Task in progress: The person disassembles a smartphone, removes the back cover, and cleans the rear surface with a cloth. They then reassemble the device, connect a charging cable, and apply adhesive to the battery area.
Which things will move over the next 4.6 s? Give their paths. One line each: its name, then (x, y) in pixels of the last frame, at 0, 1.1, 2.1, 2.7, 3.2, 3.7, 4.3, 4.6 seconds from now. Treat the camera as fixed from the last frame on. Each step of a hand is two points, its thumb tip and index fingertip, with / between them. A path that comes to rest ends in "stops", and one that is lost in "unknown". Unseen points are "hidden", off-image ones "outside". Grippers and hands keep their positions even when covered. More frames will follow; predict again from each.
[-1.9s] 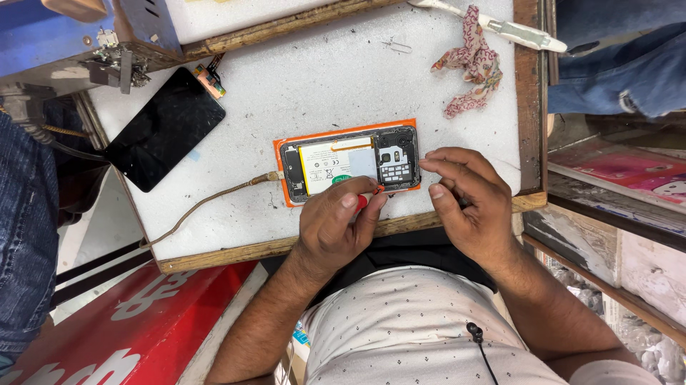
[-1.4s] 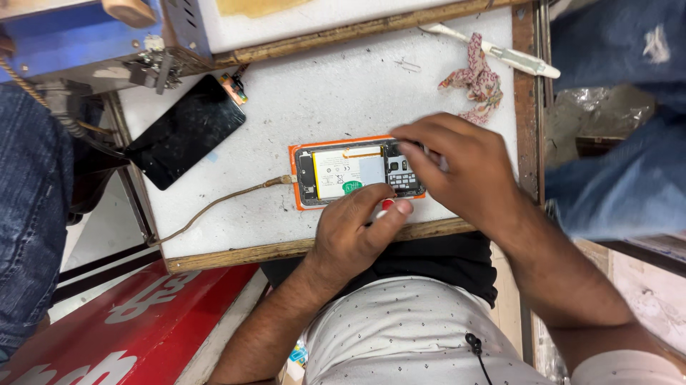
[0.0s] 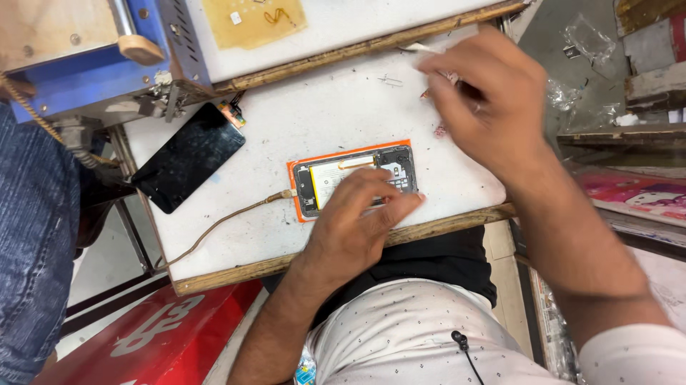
smartphone with open back: (352, 178) (352, 178) (360, 168) (350, 160) (365, 185) (385, 184) (370, 199) (363, 192)
braided charging cable: (223, 219) (223, 219) (223, 219) (298, 233) (321, 277) (333, 272) (328, 278) (327, 278)
left hand: (397, 205)/(427, 191) (399, 218)/(434, 203) (356, 210)/(363, 158) (339, 165)/(336, 136) (364, 195)/(359, 140) (372, 199)/(362, 146) (315, 213)/(389, 202) (306, 214)/(383, 197)
right hand: (440, 78)/(432, 69) (457, 205)/(456, 182) (480, 181)/(475, 170) (448, 179)/(442, 160) (397, 197)/(381, 188) (408, 192)/(397, 177) (398, 210)/(389, 191) (364, 248)/(367, 174)

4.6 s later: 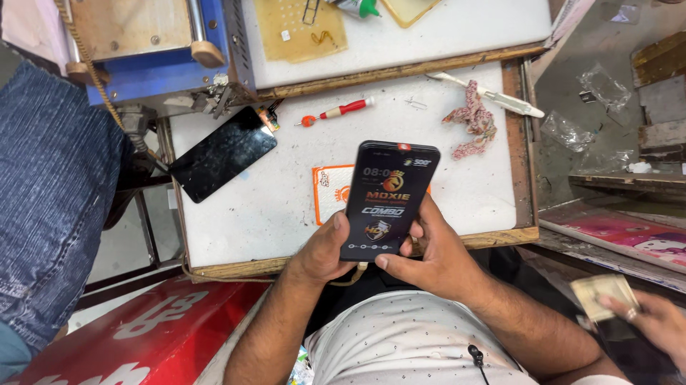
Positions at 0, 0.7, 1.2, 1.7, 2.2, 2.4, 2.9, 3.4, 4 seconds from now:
smartphone with open back: (388, 201) (376, 188) (376, 187) (372, 183) (370, 189) (370, 191) (418, 169) (507, 151) (292, 153)
braided charging cable: (343, 283) (248, 285) (228, 288) (233, 283) (231, 289) (229, 295) (281, 283) (311, 223) (200, 111)
left hand: (335, 215)/(404, 210) (326, 204)/(397, 197) (326, 208)/(399, 194) (326, 204)/(402, 193) (325, 211)/(397, 189) (320, 213)/(395, 198) (262, 290)/(266, 266) (334, 332)/(339, 263) (299, 179)/(294, 163)
right hand: (381, 258)/(389, 188) (388, 236)/(410, 168) (383, 244)/(416, 166) (370, 254)/(423, 170) (368, 255)/(422, 176) (386, 236)/(414, 167) (426, 182)/(412, 172) (504, 168)/(500, 146) (360, 85)/(358, 69)

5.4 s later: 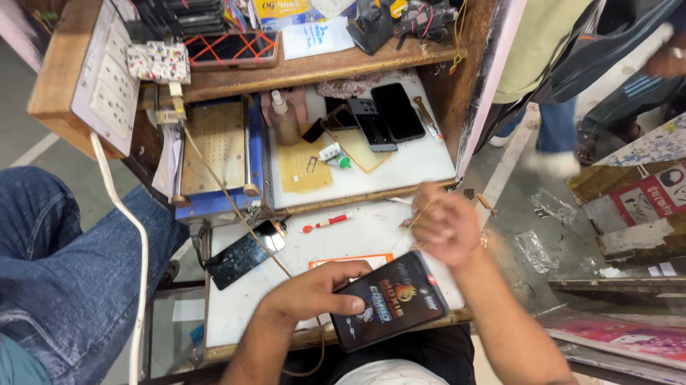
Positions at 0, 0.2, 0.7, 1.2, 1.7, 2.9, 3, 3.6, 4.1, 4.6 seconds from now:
smartphone with open back: (388, 301) (364, 253) (397, 320) (395, 241) (402, 251) hidden hidden hidden hidden hidden
braided charging cable: (263, 244) (259, 245) (280, 259) (281, 254) (286, 252) (287, 227) (292, 223) (319, 203) stops
grey phone back cover: (372, 124) (372, 124) (372, 124) (372, 124) (372, 124) (372, 124) (372, 124) (372, 124) (372, 124) (400, 185)
thin yellow rubber band: (413, 222) (387, 247) (393, 307) (397, 280) (401, 250) hidden hidden hidden hidden hidden
left hand: (360, 305)/(377, 289) (349, 261)/(360, 243) (373, 312)/(392, 302) (365, 264)/(368, 248) (379, 267)/(381, 254) (361, 344)/(364, 317) (345, 335)/(346, 312) (293, 259)/(286, 245) (364, 273)/(359, 260) (332, 293)/(326, 276)
right hand: (435, 191)/(436, 199) (446, 233)/(445, 233) (438, 214)/(399, 212) (409, 231)/(404, 229) (429, 248)/(417, 217) (584, 49)/(575, 73) unknown

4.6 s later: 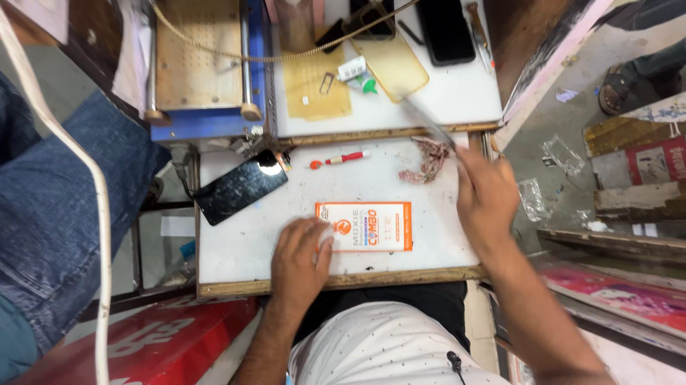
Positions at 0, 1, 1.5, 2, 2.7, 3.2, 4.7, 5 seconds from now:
grey phone back cover: (434, 128) (378, 239) (369, 233) (369, 231) (370, 230) stops
orange and white card: (363, 227) (377, 241) stops
left hand: (334, 241)/(329, 223) (348, 262)/(332, 217) (344, 248)/(323, 235) (326, 244)/(322, 238) (313, 239)/(310, 242) (325, 242)/(322, 237) (321, 235)/(318, 235) (278, 229)/(273, 235)
right hand: (462, 169)/(459, 150) (401, 281)/(400, 230) (399, 267)/(395, 232) (396, 266)/(395, 233) (395, 266)/(396, 236) (394, 266)/(397, 237) (396, 263)/(404, 242) (397, 264)/(405, 239)

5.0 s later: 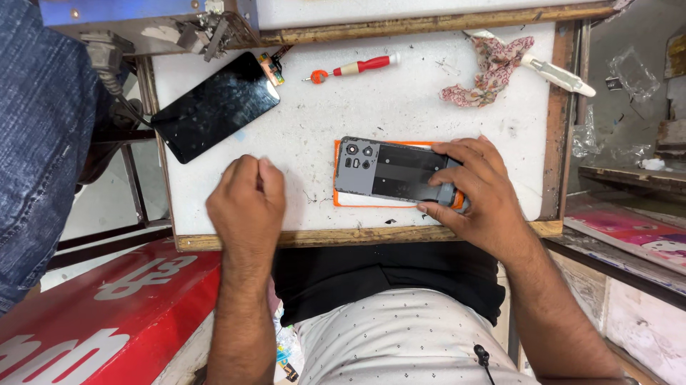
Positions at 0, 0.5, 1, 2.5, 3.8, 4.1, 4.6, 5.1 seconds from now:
grey phone back cover: (397, 172) (397, 171) (400, 173) (446, 164) (476, 182) (469, 175) (456, 179) (465, 192)
pink patterned cloth: (491, 71) (491, 71) (491, 71) (491, 71) hidden hidden hidden (452, 141)
left hand: (271, 162)/(265, 170) (360, 179)/(348, 139) (396, 220)/(386, 146) (450, 219)/(416, 141) (485, 238)/(489, 224) (488, 216)/(497, 200) (480, 208)/(494, 193) (451, 147)/(453, 133)
right hand: (421, 212)/(435, 183) (420, 213)/(433, 176) (434, 178)/(436, 144) (535, 196)/(512, 136) (509, 140)/(450, 109) (507, 135)/(450, 105) (515, 142)/(441, 125) (507, 177)/(433, 157)

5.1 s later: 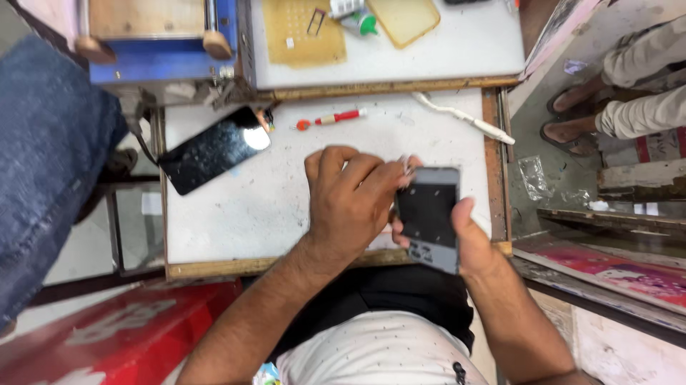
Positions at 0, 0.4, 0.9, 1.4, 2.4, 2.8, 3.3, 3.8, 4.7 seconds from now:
grey phone back cover: (432, 218) (449, 220) (438, 200) (480, 175) (490, 169) (477, 169) (468, 173) (406, 191) (423, 182)
pink patterned cloth: (407, 168) (356, 153) (418, 165) (394, 182) (423, 207) (448, 240) (444, 246) (429, 168) (381, 211)
left hand: (412, 177)/(411, 166) (371, 165)/(367, 156) (412, 188)/(418, 184) (383, 186)/(388, 176) (422, 231)/(438, 214) (422, 244)/(433, 230) (425, 253)/(436, 238) (439, 214)/(448, 185) (434, 237)/(431, 216)
right hand: (463, 203)/(404, 191) (463, 207)/(427, 159) (450, 201)/(417, 150) (492, 176)/(466, 126) (513, 170)/(462, 132) (506, 169)/(456, 128) (520, 179)/(440, 157) (468, 172)/(385, 173) (482, 174)/(397, 169)

